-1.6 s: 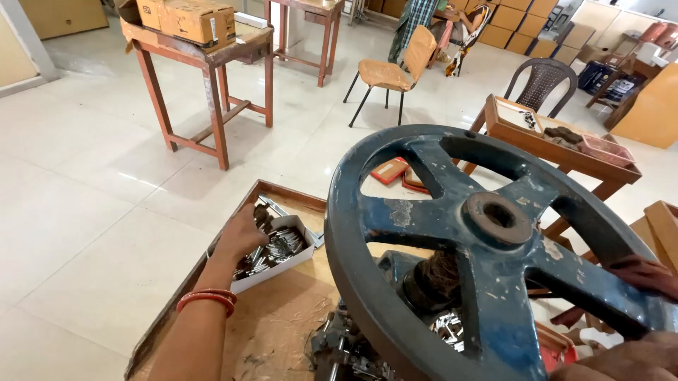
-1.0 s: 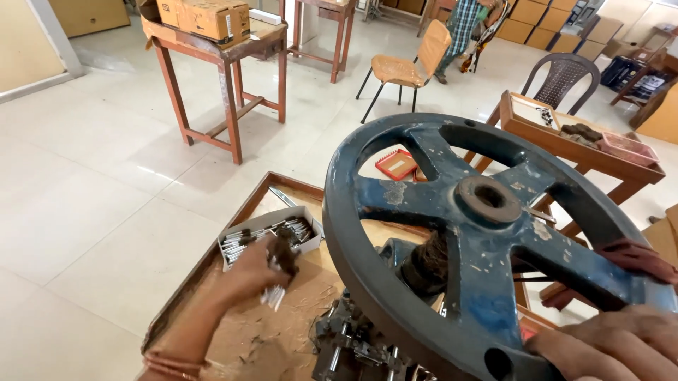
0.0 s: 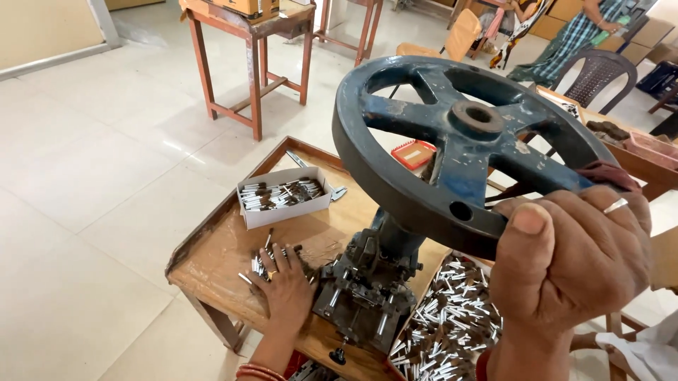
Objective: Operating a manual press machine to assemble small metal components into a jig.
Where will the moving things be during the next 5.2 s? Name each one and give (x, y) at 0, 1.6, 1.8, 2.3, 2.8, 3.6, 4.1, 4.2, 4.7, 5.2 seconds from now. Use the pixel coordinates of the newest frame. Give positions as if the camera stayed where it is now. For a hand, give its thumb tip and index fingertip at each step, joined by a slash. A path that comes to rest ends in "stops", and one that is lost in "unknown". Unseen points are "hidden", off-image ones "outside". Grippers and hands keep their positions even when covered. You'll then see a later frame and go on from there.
blue press flywheel: (476, 122) (503, 120) (493, 122) (489, 124) (504, 106) (472, 97) (479, 106) (483, 104) (487, 101) (493, 100)
handful of small metal-ferrule brushes: (273, 269) (267, 256) stops
small metal-ferrule brush: hidden hidden hidden hidden hidden hidden (270, 296) (271, 295) (308, 291) (367, 285)
left hand: (313, 276)/(285, 244) (302, 284)/(298, 250) (313, 293)/(308, 270) (304, 284)/(300, 271) (317, 317)/(316, 287) (281, 295)/(273, 287) (277, 295)/(275, 285) (277, 295)/(274, 285) (305, 294)/(305, 285) (370, 309)/(360, 275)
right hand: (533, 200)/(507, 211) (533, 257)/(531, 254) (557, 237)/(515, 256) (563, 241)/(512, 245) (589, 226)/(556, 234) (567, 182)/(525, 199) (562, 203)/(523, 214) (573, 205)/(528, 219) (652, 193)/(594, 205) (647, 196)/(583, 196)

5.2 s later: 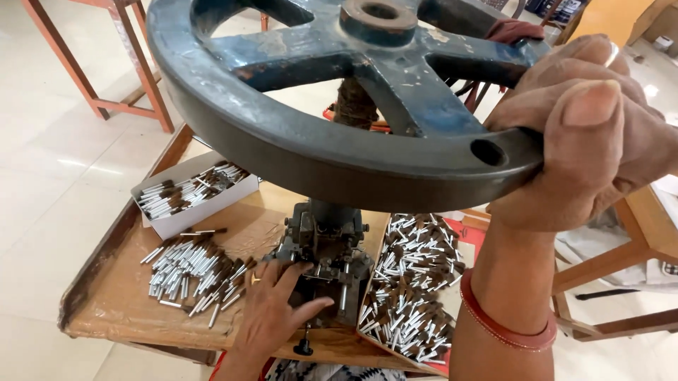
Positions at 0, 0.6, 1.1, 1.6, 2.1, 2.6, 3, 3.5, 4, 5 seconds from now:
blue press flywheel: (378, 23) (386, 28) (338, 58) (384, 27) (371, 22) (367, 28) (375, 31) (368, 33) (376, 22) (379, 24)
small metal-ferrule brush: hidden hidden hidden hidden (273, 299) (320, 279) hidden hidden hidden hidden
small metal-ferrule brush: hidden hidden hidden hidden hidden hidden hidden hidden (208, 319) (324, 277)
left hand: (325, 297)/(306, 266) (324, 321)/(317, 275) (323, 303)/(318, 282) (291, 304)/(283, 306) (273, 303)/(267, 294) (327, 308)/(307, 271) (322, 305)/(312, 279) (363, 307)/(375, 288) (212, 321)/(199, 308) (328, 313)/(315, 273)
right hand: (572, 107)/(503, 125) (606, 106)/(539, 132) (354, 156)/(390, 170) (539, 138)/(493, 155) (535, 146)/(503, 139) (578, 110)/(502, 128) (450, 129)/(420, 171) (561, 104)/(495, 141) (456, 121)/(473, 136) (553, 116)/(469, 139)

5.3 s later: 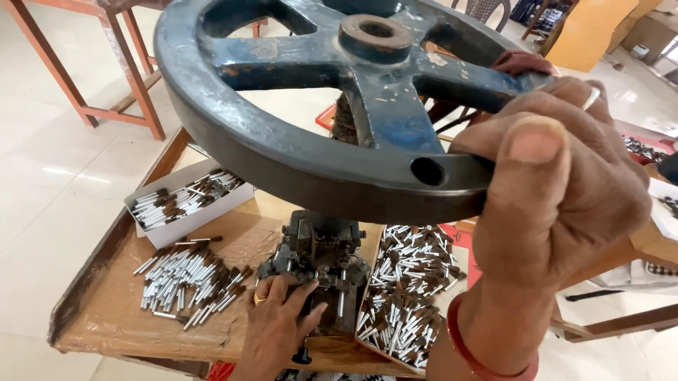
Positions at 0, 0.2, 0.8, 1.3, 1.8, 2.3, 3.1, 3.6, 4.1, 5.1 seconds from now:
blue press flywheel: (375, 40) (370, 51) (378, 52) (365, 37) (380, 38) (392, 49) (381, 50) (381, 53) (381, 49) (386, 29)
small metal-ferrule brush: hidden hidden hidden (216, 305) (284, 296) (317, 285) (324, 284) stops
left hand: (322, 310)/(314, 282) (318, 301)/(312, 291) (343, 319)/(333, 315) (219, 308)/(210, 300) (287, 298)/(284, 291) (330, 298)/(309, 273) (320, 316)/(316, 275) (312, 319)/(317, 276) (316, 318)/(315, 279) (321, 318)/(313, 283)
right hand: (529, 133)/(462, 160) (274, 108)/(329, 187) (524, 129)/(490, 150) (462, 140)/(490, 156) (537, 124)/(464, 141) (526, 125)/(461, 141) (543, 128)/(469, 140) (559, 131)/(480, 144) (546, 129)/(467, 148) (617, 95)/(542, 122)

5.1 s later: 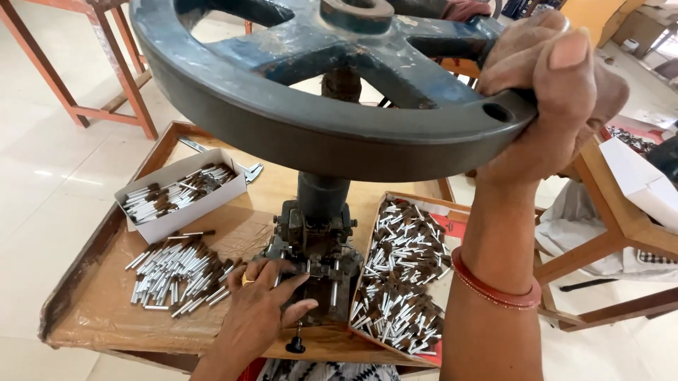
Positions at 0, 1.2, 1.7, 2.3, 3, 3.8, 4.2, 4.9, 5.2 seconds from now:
blue press flywheel: (356, 13) (358, 10) (343, 18) (346, 11) (354, 17) (351, 18) (323, 17) (344, 19) (344, 16)
small metal-ferrule brush: hidden hidden (212, 302) (276, 285) (313, 271) hidden hidden hidden hidden
small metal-ferrule brush: hidden hidden hidden hidden hidden hidden hidden (241, 291) (265, 290)
left hand: (313, 308)/(304, 274) (355, 287)/(359, 278) (211, 308)/(204, 305) (272, 289)/(271, 282) (313, 305)/(303, 267) (317, 299)/(307, 270) (310, 287)/(307, 272) (238, 298)/(228, 289) (264, 297)/(261, 288)
right hand: (571, 66)/(509, 98) (476, 67)/(436, 111) (464, 67)/(430, 99) (558, 54)/(481, 101) (564, 67)/(486, 103) (462, 79)/(429, 142) (500, 87)/(440, 127) (513, 93)/(451, 113) (551, 66)/(490, 92)

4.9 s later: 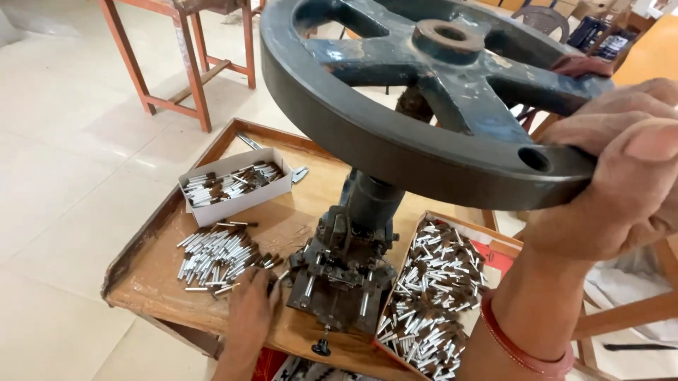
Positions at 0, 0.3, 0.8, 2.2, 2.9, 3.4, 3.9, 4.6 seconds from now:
small metal-ferrule brush: (279, 280) (303, 284) (348, 273) hidden hidden hidden hidden hidden
small metal-ferrule brush: hidden hidden hidden hidden hidden (242, 294) (343, 272) (349, 278)
left hand: (275, 287)/(267, 277) (301, 291)/(300, 282) (350, 302)/(337, 262) (366, 307)/(382, 292) (256, 298)/(252, 288) (254, 290)/(254, 284) (339, 281)/(335, 275) (341, 316)/(341, 274)
right hand: (622, 134)/(540, 144) (666, 111)/(584, 128) (663, 109)/(558, 140) (596, 134)/(565, 146) unknown

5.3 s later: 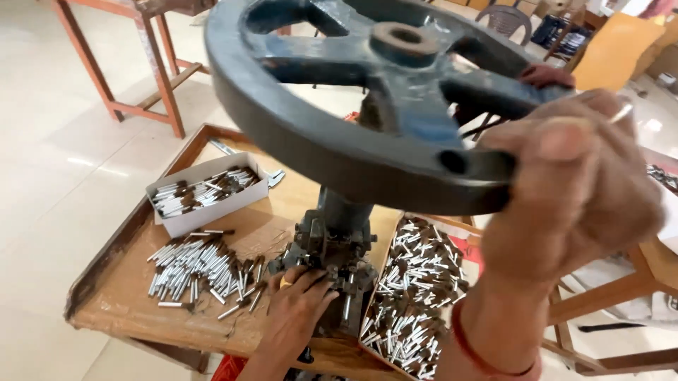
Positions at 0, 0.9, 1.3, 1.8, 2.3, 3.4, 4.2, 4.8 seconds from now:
blue press flywheel: (404, 45) (408, 36) (422, 32) (415, 35) (417, 36) hidden (422, 27) (403, 40)
small metal-ferrule brush: hidden hidden (239, 304) (327, 273) (337, 279) hidden hidden hidden
small metal-ferrule brush: hidden hidden hidden hidden hidden hidden (233, 297) (319, 285)
left hand: (334, 296)/(329, 281) (354, 310)/(373, 283) (239, 308)/(235, 303) (327, 283)/(321, 278) (333, 314)/(327, 277) (267, 280)/(255, 275) (243, 299)/(234, 293) (319, 291)/(314, 285)
right hand: (548, 133)/(489, 160) (616, 113)/(551, 128) (574, 104)/(543, 117) (630, 95)/(556, 125) (640, 95)/(554, 137) unknown

